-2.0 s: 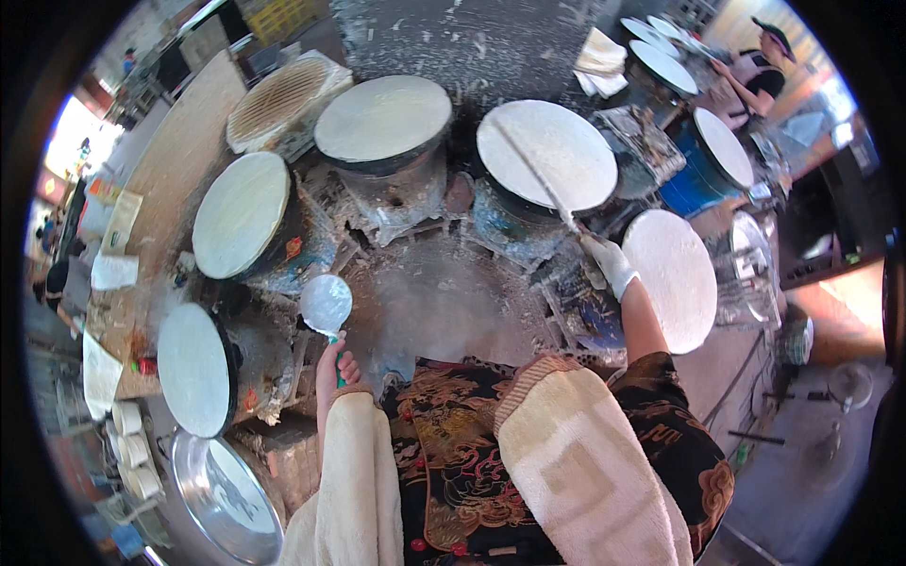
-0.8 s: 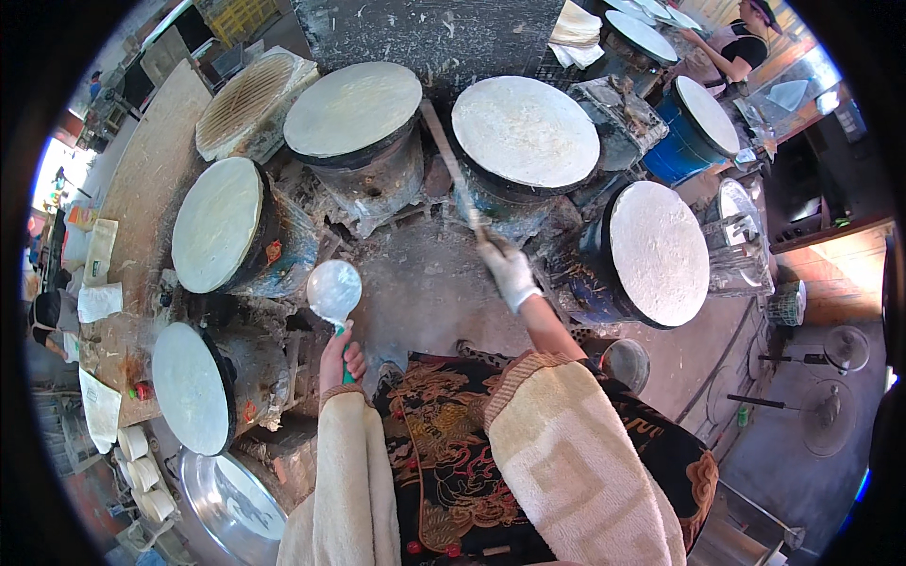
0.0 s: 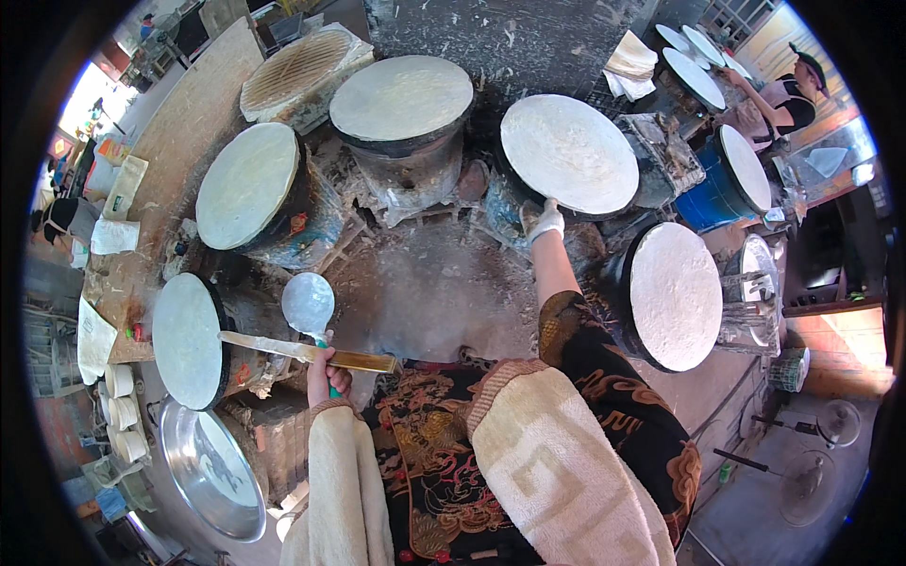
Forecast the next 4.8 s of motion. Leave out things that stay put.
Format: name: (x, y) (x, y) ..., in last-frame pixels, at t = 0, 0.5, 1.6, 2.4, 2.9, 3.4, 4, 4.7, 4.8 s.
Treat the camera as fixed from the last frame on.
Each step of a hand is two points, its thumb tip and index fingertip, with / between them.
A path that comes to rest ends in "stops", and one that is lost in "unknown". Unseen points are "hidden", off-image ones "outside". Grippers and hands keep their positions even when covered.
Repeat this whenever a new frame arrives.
metal ladle with green handle: (310, 311) (294, 331) (287, 354) (294, 324) (263, 334) (205, 328) (200, 310) (191, 285) (191, 290)
long wooden spreader stick: (304, 352) (294, 373) (291, 395) (292, 363) (264, 370) (210, 361) (208, 339) (201, 314) (200, 318)
left hand: (327, 347)/(324, 362) (315, 367)/(319, 376) (311, 387)/(316, 387) (315, 355)/(317, 368) (290, 360)/(291, 380) (227, 354)/(230, 374) (223, 327)/(225, 341) (214, 299)/(218, 316) (214, 304)/(219, 321)
right hand: (552, 196)/(543, 200) (612, 219)/(606, 219) (481, 199)/(481, 192) (533, 204)/(542, 174) (393, 241)/(393, 232) (282, 213)/(278, 187) (312, 142)/(326, 132) (300, 135)/(308, 117) (301, 133)/(308, 118)

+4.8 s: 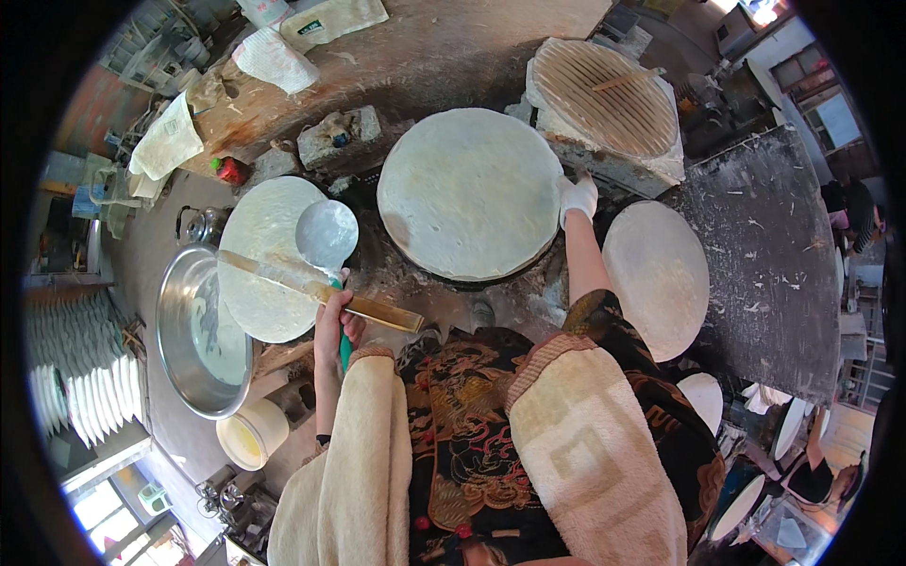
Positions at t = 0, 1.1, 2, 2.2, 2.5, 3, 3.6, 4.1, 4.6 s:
metal ladle with green handle: (328, 245) (323, 253) (347, 239) (325, 247) (258, 285) (247, 361) (234, 354) (217, 314) (230, 352)
long wooden spreader stick: (319, 290) (319, 295) (334, 282) (310, 284) (247, 299) (230, 291) (256, 320) (253, 347) (256, 319)
large round thin pancake: (471, 192) (591, 84) (605, 91) stops
left hand: (344, 290)/(338, 316) (344, 293)/(341, 311) (363, 287)/(361, 295) (362, 284)/(361, 286) (277, 314)/(290, 313) (256, 360)/(260, 361) (247, 357)/(247, 361) (225, 332)/(229, 332) (241, 357)/(243, 358)
right hand: (563, 179)/(581, 168) (652, 41)/(658, 46) (594, 138)/(596, 135) (476, 164)/(478, 162) (301, 318)/(297, 303) (237, 286)/(243, 281) (271, 327)/(280, 318) (265, 350)/(274, 342) (269, 325)/(278, 317)

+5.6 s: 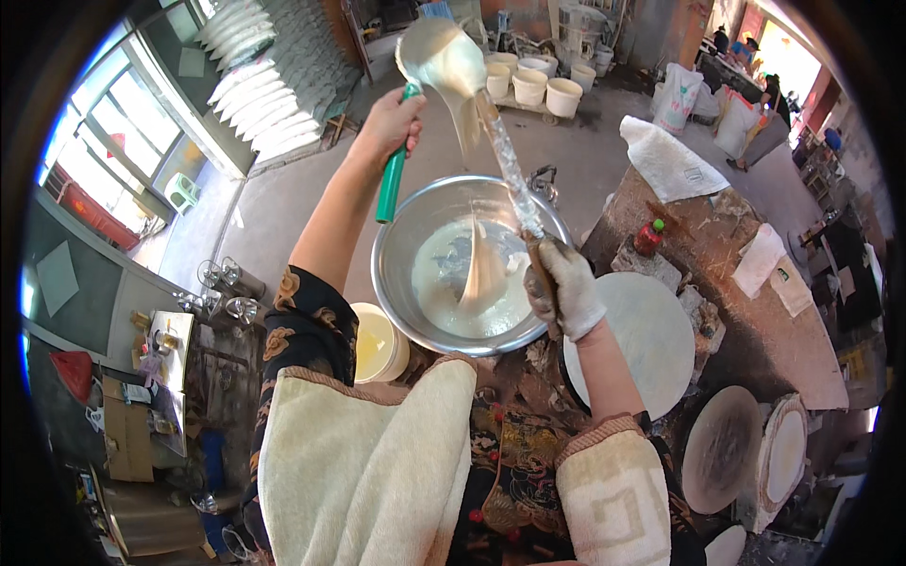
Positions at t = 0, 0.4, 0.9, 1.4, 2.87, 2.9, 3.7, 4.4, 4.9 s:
metal ladle with green handle: (428, 68) (456, 177) (541, 229) (700, 351) (740, 410) (739, 409) (716, 380) (687, 400) (660, 432)
long wooden spreader stick: (520, 198) (532, 266) (591, 303) (674, 435) (716, 492) (719, 491) (716, 443) (728, 436) (726, 432)
left hand: (427, 99)/(425, 105) (442, 191)/(439, 198) (518, 243)/(515, 249) (674, 347)/(670, 352) (721, 393)/(740, 396) (720, 394)/(739, 397) (692, 381)/(712, 374) (659, 412)/(677, 396) (629, 444)/(649, 430)
right hand: (547, 246)/(528, 251) (561, 303)/(549, 316) (617, 367)/(604, 375) (649, 515)/(664, 508) (689, 507)/(689, 506) (689, 508)/(689, 508) (697, 491)/(692, 487) (720, 478)/(713, 479) (730, 461)/(723, 466)

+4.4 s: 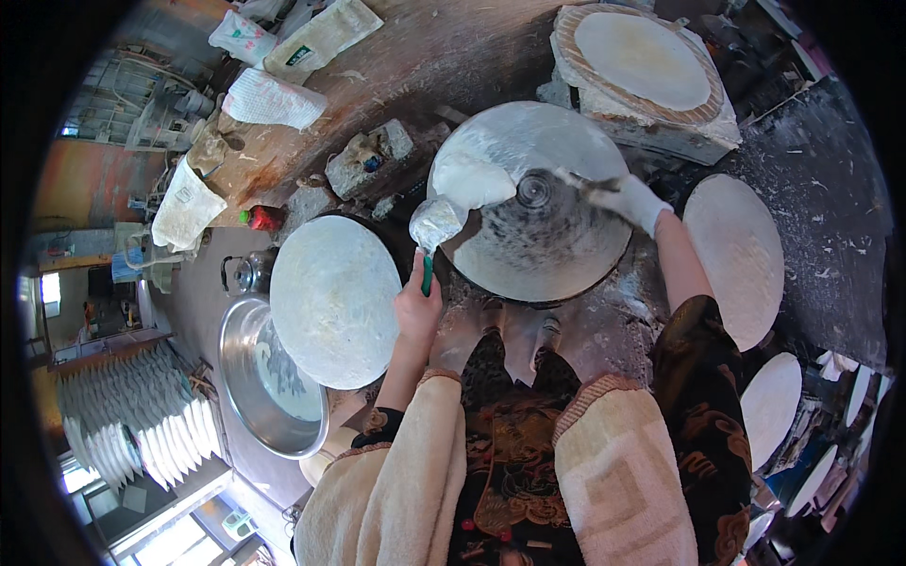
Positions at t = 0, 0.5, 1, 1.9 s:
metal ladle with green handle: (436, 229) (460, 281) (503, 287) (304, 303)
long wooden spreader stick: (535, 161) (525, 164) (502, 207) (516, 228)
left hand: (432, 277)/(418, 251) (450, 332)/(441, 306) (466, 337)/(458, 304) (331, 343)/(341, 316)
right hand: (590, 200)/(594, 199) (573, 174)/(580, 179) (592, 195)/(603, 196) (604, 198)/(616, 197)

